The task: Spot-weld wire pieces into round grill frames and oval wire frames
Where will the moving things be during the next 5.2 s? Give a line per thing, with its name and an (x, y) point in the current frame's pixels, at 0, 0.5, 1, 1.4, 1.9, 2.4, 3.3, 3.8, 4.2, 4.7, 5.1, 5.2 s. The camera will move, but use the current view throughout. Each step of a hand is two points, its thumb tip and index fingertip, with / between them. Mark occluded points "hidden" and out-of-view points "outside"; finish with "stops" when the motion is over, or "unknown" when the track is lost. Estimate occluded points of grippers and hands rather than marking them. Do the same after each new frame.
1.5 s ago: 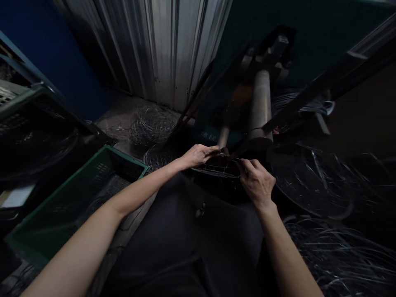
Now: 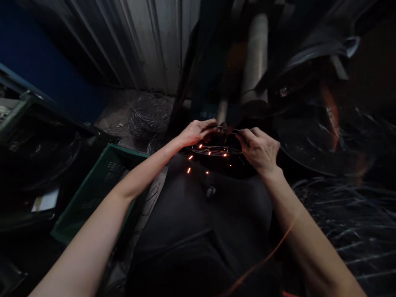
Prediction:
round wire grill frame: (218, 143) (219, 166) (221, 193) (223, 181) (217, 149) (216, 146) (222, 151) (215, 151) (216, 148) (220, 144) (225, 147) (222, 149)
left hand: (217, 130)/(217, 132) (206, 150)/(206, 151) (230, 187)/(231, 178) (224, 179)/(223, 173) (218, 143)/(218, 141) (220, 135)/(217, 133) (212, 141)/(212, 127) (216, 144)/(217, 138) (217, 136)/(217, 131) (217, 135)/(216, 129) (209, 137)/(211, 129) (215, 140)/(215, 125)
right hand: (236, 136)/(238, 136) (252, 164)/(251, 160) (243, 194)/(237, 189) (238, 181)/(240, 175) (233, 142)/(231, 138) (234, 133)/(231, 130) (245, 146)/(239, 146) (234, 143)/(234, 144) (233, 134)/(232, 136) (249, 135)/(245, 132) (250, 144)/(245, 144) (244, 144)/(240, 145)

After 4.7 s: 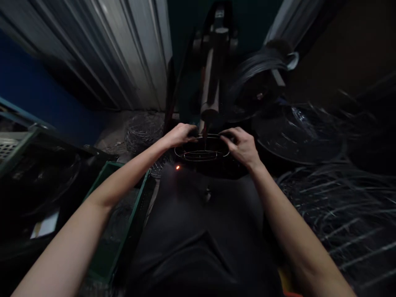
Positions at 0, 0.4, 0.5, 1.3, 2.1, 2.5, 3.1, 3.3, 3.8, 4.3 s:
round wire grill frame: (202, 148) (206, 150) (204, 153) (198, 150) (211, 159) (204, 168) (200, 156) (200, 153) (200, 150) (204, 148)
left hand: (198, 141)/(198, 136) (191, 144)/(192, 136) (196, 145)/(195, 133) (201, 144)/(199, 138) (193, 155)/(193, 144) (203, 164)/(204, 158) (200, 153)/(201, 147) (199, 149)/(200, 142) (200, 143)/(199, 136) (200, 142)/(199, 136)
right hand: (223, 138)/(221, 136) (227, 146)/(224, 146) (222, 146)/(219, 148) (210, 138)/(211, 141) (230, 152)/(227, 154) (216, 163)/(217, 161) (209, 149)/(214, 150) (211, 143)/(214, 146) (211, 139)/(214, 142) (229, 138)/(228, 137)

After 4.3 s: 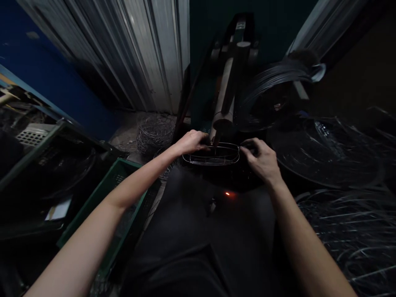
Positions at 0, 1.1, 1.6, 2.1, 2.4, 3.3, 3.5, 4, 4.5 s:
round wire grill frame: (212, 154) (222, 185) (215, 168) (208, 159) (207, 156) (220, 189) (217, 190) (217, 175) (206, 158)
left hand: (208, 148)/(208, 142) (215, 180)/(218, 175) (207, 165)/(211, 160) (207, 153)/(207, 149) (205, 150)/(206, 145) (198, 180)/(199, 175) (210, 187)/(215, 169) (210, 169)/(213, 164) (206, 152)/(208, 148)
right hand: (239, 147)/(238, 146) (232, 187)/(234, 188) (223, 166)/(227, 168) (221, 149)/(224, 152) (219, 146)/(222, 147) (245, 194)/(243, 192) (238, 194)/(236, 194) (225, 171)/(229, 174) (220, 149)/(223, 152)

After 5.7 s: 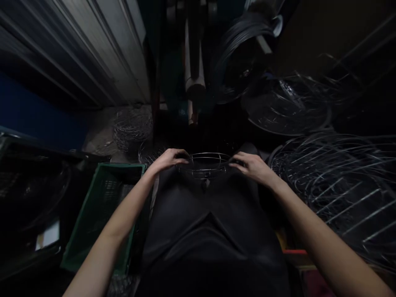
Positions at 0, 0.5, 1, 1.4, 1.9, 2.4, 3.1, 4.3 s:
round wire grill frame: (208, 165) (210, 163) (196, 146) (189, 136) (189, 134) (202, 151) (202, 163) (192, 136)
left hand: (190, 162)/(191, 157) (205, 159)/(207, 148) (194, 141)/(195, 135) (189, 131)/(187, 113) (188, 128)/(185, 109) (187, 152)/(181, 140) (191, 162)/(192, 146) (189, 134)/(185, 119)
right hand: (229, 162)/(229, 163) (223, 158)/(223, 159) (207, 136)/(209, 137) (200, 123)/(203, 125) (203, 119)/(203, 118) (240, 140)/(239, 140) (220, 159)/(217, 160) (202, 125)/(204, 116)

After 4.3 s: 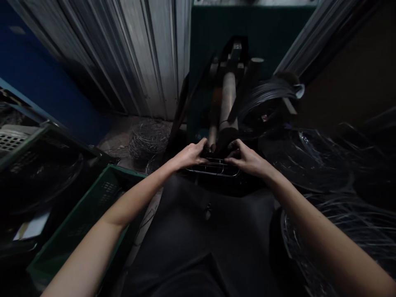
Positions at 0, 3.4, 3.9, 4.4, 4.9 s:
left hand: (210, 164)/(208, 149) (173, 171)/(174, 164) (240, 213)/(242, 201) outside outside

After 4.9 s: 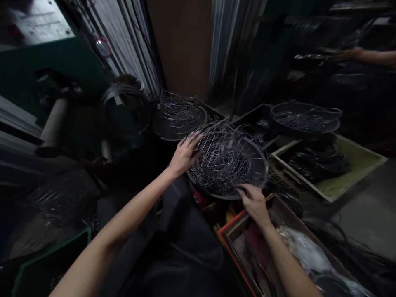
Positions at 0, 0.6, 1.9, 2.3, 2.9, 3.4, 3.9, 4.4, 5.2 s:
round wire grill frame: (228, 161) (218, 154) (144, 207) (145, 202) (145, 201) (116, 191) (124, 192) (118, 182) (113, 196)
left hand: (201, 151)/(204, 135) (226, 170)/(234, 158) (123, 224)/(115, 213) (110, 225)/(106, 201) (109, 218)/(103, 202) (66, 219)/(34, 210) (63, 222)/(60, 208) (68, 194)/(83, 185) (63, 192)/(79, 183)
right hand: (237, 187)/(234, 186) (229, 174)/(223, 174) unknown

